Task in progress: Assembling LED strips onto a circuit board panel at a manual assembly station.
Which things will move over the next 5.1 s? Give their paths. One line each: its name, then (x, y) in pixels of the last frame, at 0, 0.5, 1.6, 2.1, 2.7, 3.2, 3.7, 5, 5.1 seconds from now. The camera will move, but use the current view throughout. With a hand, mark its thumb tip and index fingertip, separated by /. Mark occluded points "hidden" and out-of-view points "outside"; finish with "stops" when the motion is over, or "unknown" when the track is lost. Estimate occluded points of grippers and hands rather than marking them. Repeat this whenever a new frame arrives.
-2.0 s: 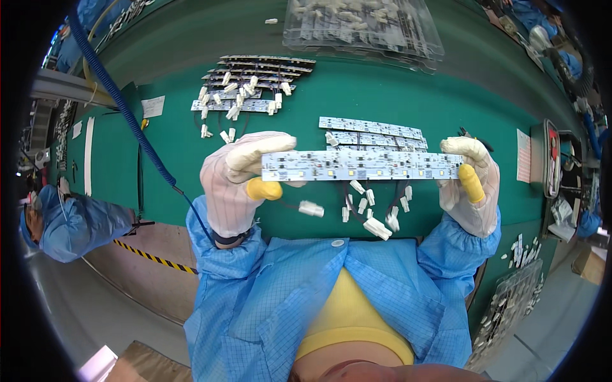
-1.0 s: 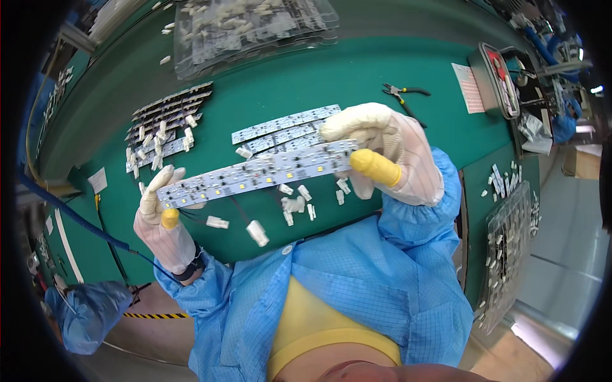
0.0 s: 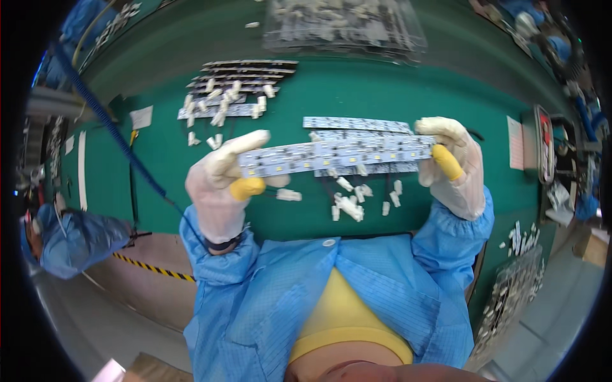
white LED circuit strip with wired connectors: (337, 155) (328, 151) (329, 146) (325, 150) (332, 147) (320, 133) (254, 63) hidden hidden
stack of LED circuit strips: (235, 88) (235, 88) (235, 88) (235, 88) (235, 88) (235, 88) (243, 88) (195, 20) (185, 22)
left hand: (261, 171)/(259, 132) (253, 144)/(236, 114) (240, 133)/(231, 111) (238, 192)/(264, 132) (232, 133)/(252, 126) (233, 132)/(264, 106) (211, 59)/(220, 51) (194, 34)/(175, 18) (208, 52)/(197, 24)
right hand: (436, 147)/(423, 125) (423, 169)/(413, 142) (429, 163)/(404, 137) (409, 126)/(404, 116) (421, 138)/(407, 150) (407, 147)/(403, 120) (413, 107)/(404, 100) (408, 119)/(409, 104) (404, 119)/(405, 102)

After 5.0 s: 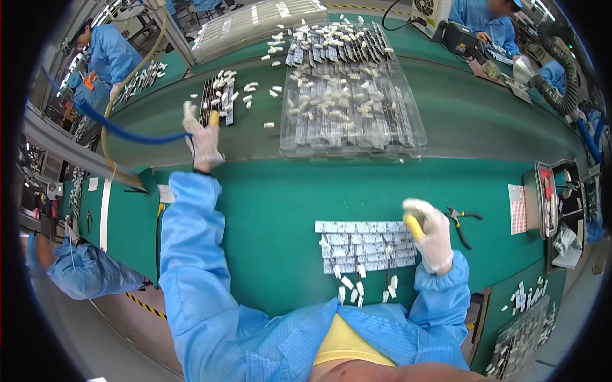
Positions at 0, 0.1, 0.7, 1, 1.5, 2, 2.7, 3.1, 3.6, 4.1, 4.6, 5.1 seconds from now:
stack of LED circuit strips: (218, 99) (172, 130) stops
white LED circuit strip with wired connectors: (362, 227) (362, 227) (354, 267) (350, 275) (355, 259) (352, 251) (360, 225) (352, 231) (352, 231) (352, 231) (374, 219) (352, 257)
left hand: (218, 123)/(199, 105) (231, 146)/(220, 117) (283, 288)/(305, 238) (293, 278)/(310, 254) (321, 280)/(321, 248) (323, 268)/(316, 246) (299, 254)/(311, 241) (354, 281)/(362, 274) (358, 285)/(351, 290) (357, 304)/(358, 304) (297, 266)/(310, 273) (305, 279)/(303, 243)
right hand: (406, 218)/(407, 204) (404, 216)/(405, 201) (416, 251)/(418, 251) (410, 275)/(419, 243) (408, 254)/(410, 239) (388, 249)/(392, 224) (396, 215)/(392, 206) (384, 246)/(383, 228) (345, 263)/(334, 250) (365, 275)/(342, 264) (409, 221)/(412, 206) (410, 274)/(418, 239)

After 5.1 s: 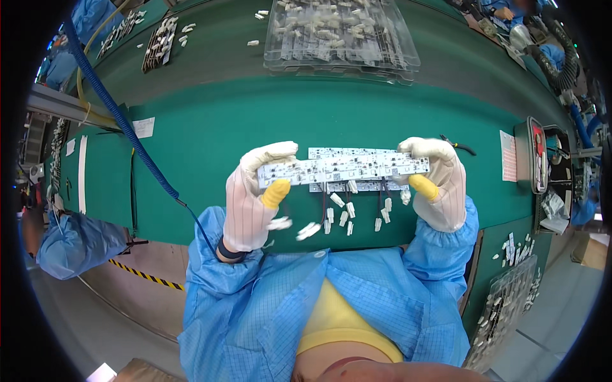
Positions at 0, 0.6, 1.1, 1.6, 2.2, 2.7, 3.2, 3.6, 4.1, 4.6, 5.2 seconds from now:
white LED circuit strip with wired connectors: (344, 169) (353, 173) (353, 183) (345, 185) (331, 186) (328, 182) (325, 183) (332, 179) (330, 176) (325, 182) (320, 175)
left hand: (291, 186)/(288, 151) (293, 213)/(280, 161) (297, 211)/(287, 170) (282, 217)/(274, 171) (270, 208)/(259, 164) (250, 183)/(245, 158) (245, 185)/(239, 157) (239, 172)/(239, 143) (246, 171)/(241, 145) (274, 215)/(265, 160) (263, 199)/(255, 149)
right hand: (414, 185)/(420, 147) (430, 162)/(429, 136) (450, 177)/(436, 144) (440, 180)/(435, 147) (430, 189)/(427, 148) (415, 186)/(414, 155) (413, 186)/(410, 156) (409, 194)/(402, 161) (410, 187)/(403, 159) (417, 166)/(407, 142) (413, 163)/(403, 140)

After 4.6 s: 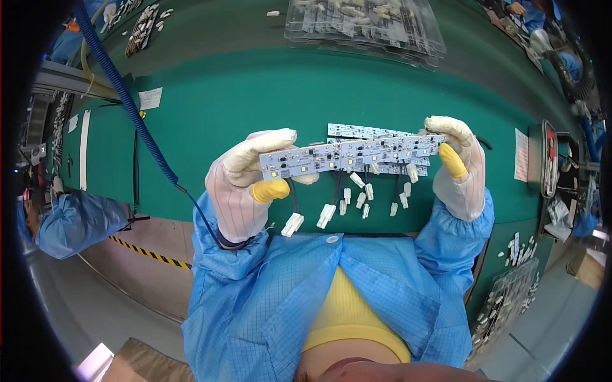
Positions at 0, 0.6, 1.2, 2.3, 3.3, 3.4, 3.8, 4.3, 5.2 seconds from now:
white LED circuit strip with wired connectors: (354, 155) (347, 147) (332, 150) (336, 146) (232, 117) stops
white LED circuit strip with wired connectors: (376, 133) (376, 133) (376, 133) (376, 133) (372, 154) (365, 172) (376, 157) (372, 155) (343, 157)
left hand: (294, 188)/(285, 128) (282, 169)/(274, 115) (267, 119)/(264, 103) (246, 123)/(262, 113) (264, 153)/(270, 98) (286, 193)/(298, 115) (311, 189)/(303, 144) (303, 179)/(291, 135) (261, 160)/(253, 122)
right hand: (444, 149)/(433, 124) (442, 145)/(429, 122) (428, 189)/(414, 145) (411, 154)/(410, 139) (457, 156)/(457, 141) (450, 159)/(453, 145) (455, 149)/(449, 124) (466, 153)/(450, 130) (441, 167)/(435, 139)

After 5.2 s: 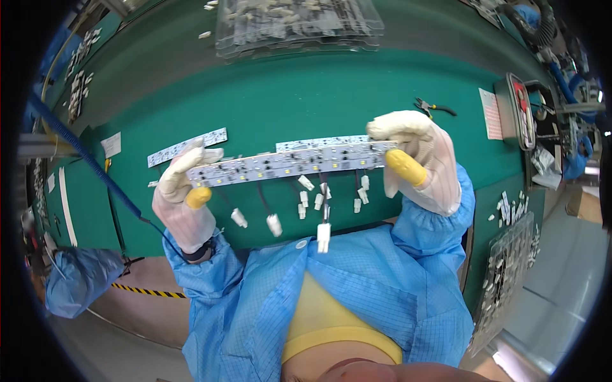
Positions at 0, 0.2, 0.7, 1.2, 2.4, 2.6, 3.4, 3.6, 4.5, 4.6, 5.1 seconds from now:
white LED circuit strip with wired connectors: (293, 163) (290, 161) (289, 160) (306, 163) (314, 163) (323, 167) (316, 166) (310, 161) (294, 154) stops
cutting pliers with black and yellow handles: (429, 109) (429, 109) (429, 109) (422, 115) (375, 146) (358, 141) (414, 111) (430, 117) stops
left hand: (208, 188)/(196, 151) (202, 176)/(193, 144) (197, 156)/(206, 139) (233, 169)/(231, 144) (257, 167)/(251, 142) (270, 171)/(263, 144) (256, 174)/(254, 143) (251, 172)/(250, 139) (215, 179)/(207, 149) (211, 176)/(206, 147) (195, 156)/(206, 141)
right hand: (391, 154)/(380, 124) (385, 156)/(372, 126) (392, 164)/(366, 132) (423, 131)/(426, 115) (374, 173)/(380, 137) (357, 169)/(365, 128) (426, 125)/(432, 105) (425, 125)/(429, 98) (390, 147)/(375, 118) (393, 147)/(377, 124) (387, 162)/(361, 127)

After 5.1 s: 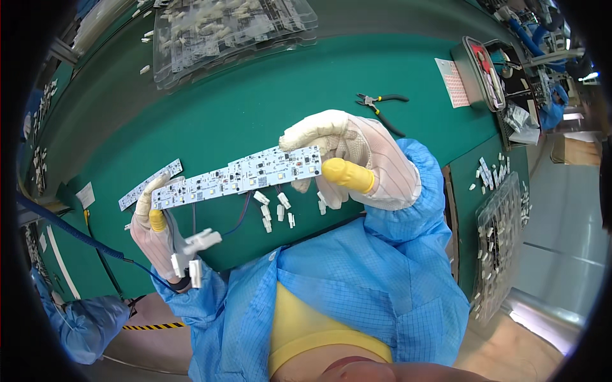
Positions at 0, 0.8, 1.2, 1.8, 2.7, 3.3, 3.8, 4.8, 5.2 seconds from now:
white LED circuit strip with wired connectors: (236, 178) (250, 169) (237, 172) (247, 159) (152, 169) (146, 172) stops
white LED circuit strip with wired connectors: (277, 152) (277, 152) (277, 152) (277, 152) (277, 152) (270, 168) (282, 166) (264, 174) (264, 172)
left hand: (151, 198)/(161, 178) (186, 239)/(170, 194) (158, 187)/(158, 167) (165, 215)/(170, 192) (110, 192)/(112, 184) (208, 258)/(200, 175) (220, 229)/(195, 185) (200, 220)/(185, 186) (198, 219)/(188, 177)
right hand: (321, 168)/(291, 136) (320, 119)/(306, 106) (324, 167)/(296, 137) (323, 114)/(311, 120) (331, 148)/(320, 121) (335, 126)/(331, 108) (352, 130)/(339, 109) (343, 147)/(329, 129) (339, 146)/(328, 127)

